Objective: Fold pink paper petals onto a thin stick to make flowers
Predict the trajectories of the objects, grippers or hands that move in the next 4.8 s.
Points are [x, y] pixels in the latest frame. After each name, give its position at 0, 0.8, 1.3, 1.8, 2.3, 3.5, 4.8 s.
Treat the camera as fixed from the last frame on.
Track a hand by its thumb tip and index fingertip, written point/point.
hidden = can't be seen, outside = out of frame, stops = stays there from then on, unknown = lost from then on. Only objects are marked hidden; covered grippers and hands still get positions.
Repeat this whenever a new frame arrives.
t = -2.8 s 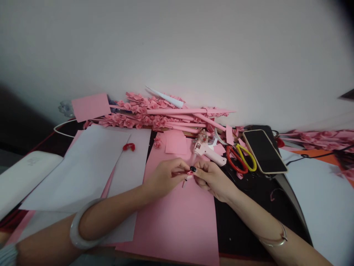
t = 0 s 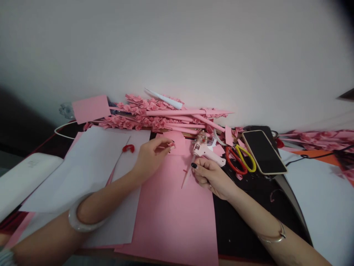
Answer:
small pink paper flower: [171, 145] [153, 132] [149, 132] [151, 135] [157, 136] hidden hidden
small pink paper square: [177, 146] [177, 146] [177, 146] [177, 146] [177, 146] [162, 124] [155, 122]
left hand: [172, 147]/[173, 143] [153, 130]/[154, 128] [148, 129]/[153, 131] [150, 131]/[152, 130] [158, 135]/[155, 140] [150, 129]/[150, 122] [147, 124]/[144, 126]
right hand: [193, 165]/[201, 171] [196, 162]/[202, 173] [196, 162]/[201, 173] [195, 162]/[201, 174] [196, 162]/[206, 177] [193, 167]/[200, 173] [193, 168]/[200, 174]

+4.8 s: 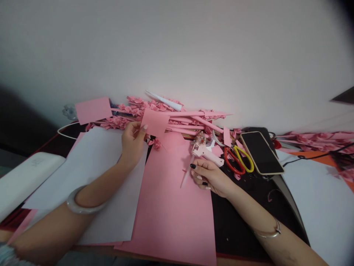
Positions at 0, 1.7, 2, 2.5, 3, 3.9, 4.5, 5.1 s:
small pink paper square: [155, 123] [151, 124] [150, 126] [179, 153] [178, 152] [177, 150] [176, 149] [178, 144]
left hand: [147, 125]/[145, 127] [141, 123]/[140, 126] [141, 122]/[139, 127] [174, 147]/[173, 149] [172, 144]/[171, 146] [171, 143]/[170, 147] [170, 143]/[170, 147] [172, 155]/[178, 155]
right hand: [192, 166]/[198, 173] [192, 167]/[198, 173] [191, 166]/[198, 172] [196, 160]/[198, 176] [192, 170]/[201, 178] [190, 177]/[191, 180] [189, 181]/[190, 184] [195, 175]/[180, 165]

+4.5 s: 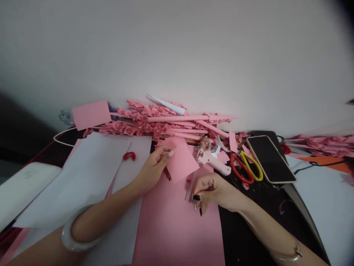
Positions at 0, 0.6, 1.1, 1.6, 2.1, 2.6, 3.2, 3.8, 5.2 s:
small pink paper square: [181, 160] [183, 154] [185, 161] [184, 161] [184, 161] [183, 160] [183, 162] [182, 162] [191, 171]
left hand: [174, 152]/[173, 156] [175, 165]/[182, 164] [180, 171]/[183, 173] [180, 172]/[185, 173] [180, 173]/[184, 175] [178, 171]/[183, 171] [179, 171]/[184, 171] [177, 174]/[181, 176] [182, 163]/[183, 161]
right hand: [195, 197]/[196, 198] [203, 189]/[185, 176] [201, 198]/[187, 165] [199, 201]/[185, 168] [198, 203]/[185, 168] [200, 200]/[185, 167] [198, 205]/[185, 168] [196, 215]/[184, 172] [198, 175]/[197, 186]

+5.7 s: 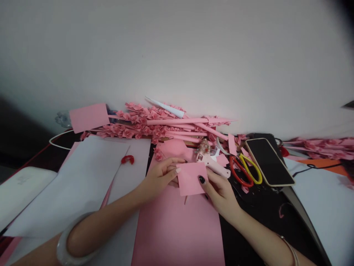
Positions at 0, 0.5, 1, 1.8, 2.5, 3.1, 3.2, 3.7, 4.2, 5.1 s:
small pink paper square: [192, 179] [191, 178] [189, 178] [187, 175] [196, 179] [196, 182] [196, 182] [196, 183] [196, 182] [196, 204]
left hand: [182, 169]/[186, 161] [187, 176]/[193, 173] [188, 177]/[194, 174] [188, 179]/[197, 172] [191, 194]/[190, 195] [190, 199]/[181, 199] [190, 196]/[182, 199] [190, 196]/[184, 200] [190, 194]/[183, 202] [189, 208]/[178, 214]
right hand: [201, 179]/[192, 177] [203, 179]/[193, 169] [204, 187]/[192, 170] [194, 193]/[185, 172] [196, 183]/[202, 191] [195, 186]/[203, 197] [195, 187]/[202, 198] [195, 186]/[199, 198] [195, 188]/[200, 200] [196, 184]/[207, 199]

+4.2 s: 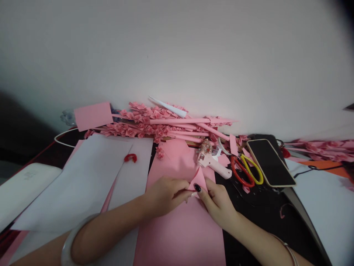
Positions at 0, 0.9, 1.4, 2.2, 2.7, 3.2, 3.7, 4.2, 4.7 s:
small pink paper square: [198, 181] [198, 202] [196, 205] [192, 177] [190, 174] [194, 186] [193, 206] [189, 177] [187, 174]
left hand: [192, 193]/[185, 200] [191, 206]/[180, 212] [188, 210]/[178, 214] [188, 182]/[182, 194] [187, 178]/[180, 190] [190, 193]/[181, 203] [188, 205]/[176, 209] [186, 178]/[177, 187] [188, 177]/[180, 187]
right hand: [196, 187]/[201, 198] [198, 183]/[209, 198] [199, 181]/[206, 196] [196, 180]/[202, 198] [198, 180]/[207, 200] [194, 189]/[202, 195] [195, 186]/[201, 194] [192, 194]/[196, 163] [198, 186]/[189, 169]

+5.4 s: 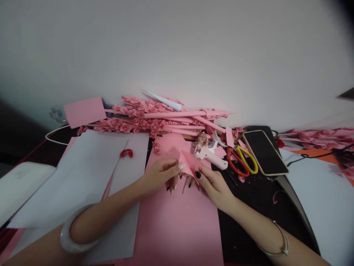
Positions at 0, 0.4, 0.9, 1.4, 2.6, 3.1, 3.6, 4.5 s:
left hand: [184, 165]/[178, 177] [185, 168]/[187, 162] [187, 169]/[190, 173] [187, 174]/[191, 165] [191, 176]/[197, 173] [185, 174]/[193, 172] [191, 177]/[197, 173] [192, 180]/[192, 178]
right hand: [197, 175]/[189, 174] [197, 172]/[190, 164] [197, 174]/[191, 156] [199, 167]/[192, 166] [203, 176]/[190, 164] [201, 178]/[187, 167] [201, 181]/[186, 168] [201, 183]/[190, 165]

